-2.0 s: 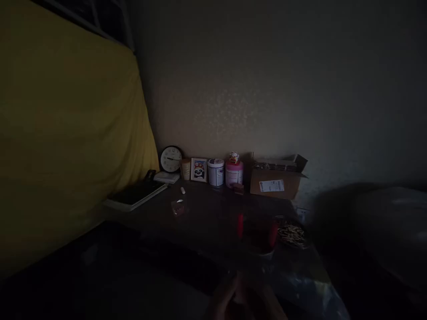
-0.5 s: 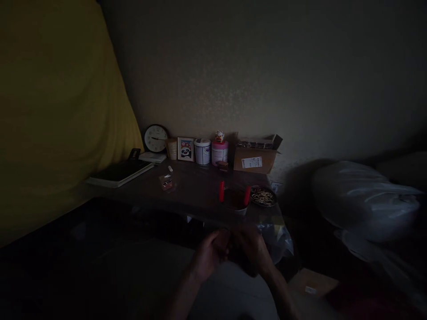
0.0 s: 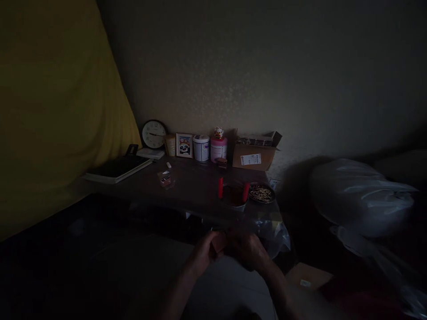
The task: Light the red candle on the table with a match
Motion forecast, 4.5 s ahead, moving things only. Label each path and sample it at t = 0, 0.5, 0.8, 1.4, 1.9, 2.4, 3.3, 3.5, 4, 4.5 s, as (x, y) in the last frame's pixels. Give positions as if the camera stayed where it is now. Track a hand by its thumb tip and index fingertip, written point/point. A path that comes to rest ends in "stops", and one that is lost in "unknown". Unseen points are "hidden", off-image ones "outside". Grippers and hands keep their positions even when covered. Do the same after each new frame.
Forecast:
small matchbox: (219, 244) (220, 245) (220, 246) (220, 247) (219, 245) (220, 243) (216, 232) (216, 226) (216, 225) (220, 227)
wooden match: hidden hidden hidden hidden hidden (228, 233) hidden hidden (236, 227) hidden
right hand: (231, 237)/(227, 239) (233, 246)/(230, 251) (231, 245)/(230, 251) (233, 245)/(231, 249) (237, 238)/(229, 239) (232, 234)/(231, 237) (219, 239)/(220, 226) (226, 234)/(226, 223) (243, 222)/(241, 218) (239, 227)/(235, 222)

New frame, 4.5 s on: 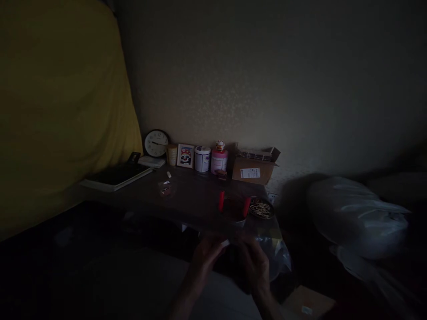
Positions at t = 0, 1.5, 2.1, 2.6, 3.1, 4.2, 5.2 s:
small matchbox: (222, 244) (222, 234) (219, 237) (221, 237) (204, 225) (198, 229) (196, 228)
wooden match: hidden hidden hidden (237, 233) (252, 227) (248, 226) (233, 201)
left hand: (221, 243)/(224, 234) (223, 231)/(225, 228) (222, 237)/(224, 230) (221, 233)/(224, 229) (202, 223)/(206, 220) (198, 227)/(200, 224) (198, 226)/(199, 223)
right hand: (241, 244)/(236, 238) (243, 243)/(236, 235) (242, 239)/(238, 235) (243, 241)/(235, 236) (261, 229)/(258, 230) (256, 229)/(253, 232) (240, 207)/(239, 209)

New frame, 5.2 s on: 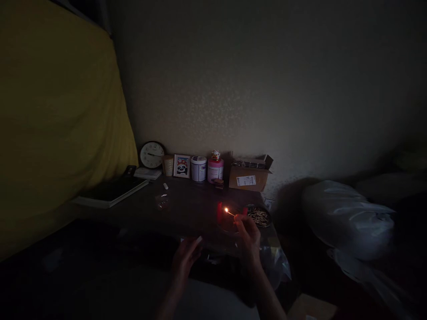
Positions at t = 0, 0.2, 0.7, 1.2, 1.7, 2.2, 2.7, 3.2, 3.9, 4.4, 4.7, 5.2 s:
wooden match: (230, 213) (227, 208) (224, 204) (224, 203) (223, 203) (224, 203) (222, 202) (223, 203) (274, 223) (268, 219) hidden hidden
right hand: (237, 218)/(237, 220) (234, 211)/(233, 213) (230, 206)/(229, 208) (229, 205)/(228, 207) (228, 205)/(228, 207) (228, 205)/(228, 207) (227, 205)/(226, 207) (228, 205)/(227, 208) (281, 225)/(281, 225) (269, 222)/(268, 222) (258, 211)/(258, 213) (255, 227)/(253, 231)

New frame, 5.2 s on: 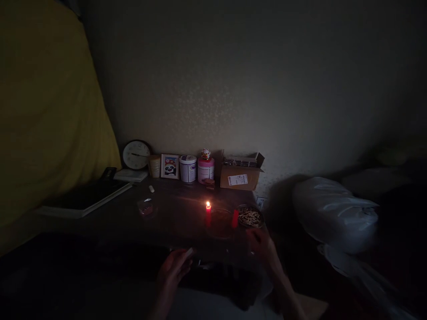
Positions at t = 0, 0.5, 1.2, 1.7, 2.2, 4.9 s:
small matchbox: (186, 253) (199, 266) (198, 271) (199, 273) (199, 271) hidden
left hand: (187, 253)/(187, 252) (203, 268)/(202, 262) (202, 278)/(204, 262) stops
right hand: (246, 231)/(245, 234) (210, 273)/(209, 262) (204, 281)/(204, 273) stops

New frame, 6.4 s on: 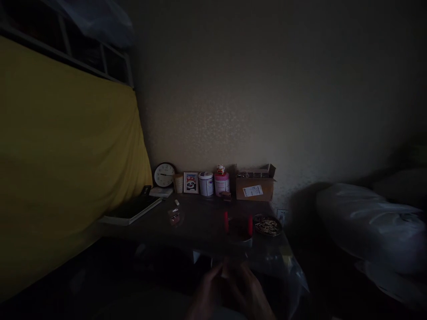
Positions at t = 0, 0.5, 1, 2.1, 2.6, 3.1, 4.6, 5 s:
small matchbox: (225, 271) (226, 271) (225, 272) (232, 280) (232, 293) (231, 298) (231, 283) (231, 281)
left hand: (224, 262)/(235, 266) (223, 261)/(233, 262) (222, 261)/(232, 261) (226, 267)/(236, 273) (230, 278)/(237, 285) (231, 281)/(236, 284) (226, 272)/(232, 264) (226, 270)/(232, 264)
right hand: (231, 278)/(226, 266) (233, 280)/(226, 266) (232, 282)/(225, 265) (242, 265)/(238, 267) (242, 282)/(239, 289) (243, 284)/(240, 286) (243, 265)/(241, 262) (244, 264)/(246, 265)

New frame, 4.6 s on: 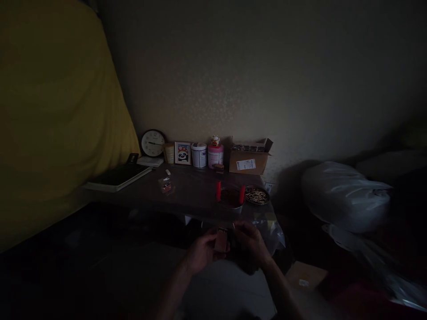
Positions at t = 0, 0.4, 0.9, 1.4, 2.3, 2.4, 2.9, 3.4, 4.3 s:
small matchbox: (222, 242) (221, 241) (221, 239) (218, 232) stops
left hand: (217, 234)/(223, 228) (218, 232)/(223, 227) (216, 230)/(221, 225) (212, 226)/(218, 220) (213, 227)/(220, 224) (213, 227)/(220, 224) (213, 227)/(220, 224) (213, 227)/(221, 228) (214, 230)/(217, 222)
right hand: (235, 229)/(233, 226) (235, 228)/(237, 229) (234, 228)/(232, 228) (225, 238)/(223, 226) (222, 242)/(221, 224) (222, 242)/(221, 224) (221, 242)/(221, 224) (221, 242)/(220, 227) (224, 237)/(222, 227)

